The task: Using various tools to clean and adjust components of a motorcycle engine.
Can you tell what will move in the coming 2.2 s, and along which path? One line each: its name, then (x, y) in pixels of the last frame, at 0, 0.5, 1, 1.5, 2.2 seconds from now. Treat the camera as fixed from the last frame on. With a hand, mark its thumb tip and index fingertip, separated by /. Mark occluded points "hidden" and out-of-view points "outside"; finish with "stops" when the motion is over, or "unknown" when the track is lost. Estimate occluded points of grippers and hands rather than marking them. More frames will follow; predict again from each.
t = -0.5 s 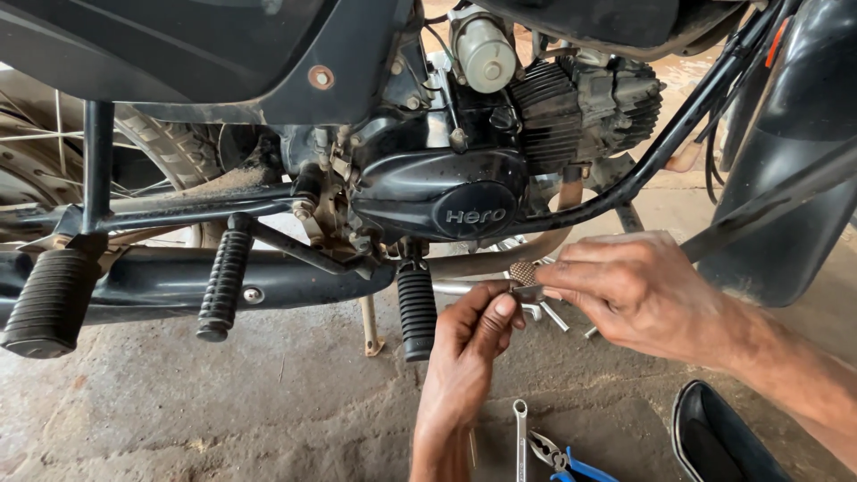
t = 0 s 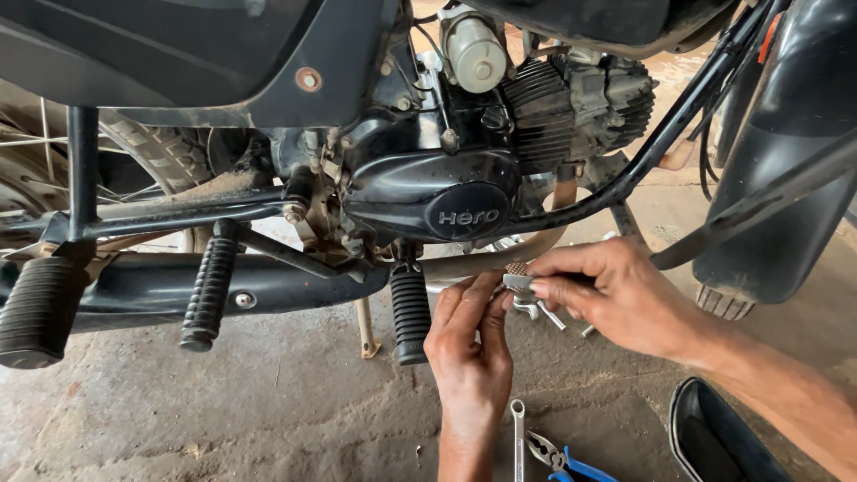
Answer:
spark plug: (502, 288) (485, 281) (492, 289) (506, 297) (506, 295)
small flat grey abrasive strip: (518, 283) (545, 280) (538, 260) (522, 291) (525, 293)
left hand: (508, 295)/(498, 269) (480, 289)/(494, 271) (483, 298)/(502, 283) (494, 302)/(515, 287) (516, 304)/(518, 285)
right hand: (542, 295)/(526, 279) (560, 275)/(540, 270) (564, 287)/(538, 288) (563, 303)/(531, 275) (559, 300)/(534, 280)

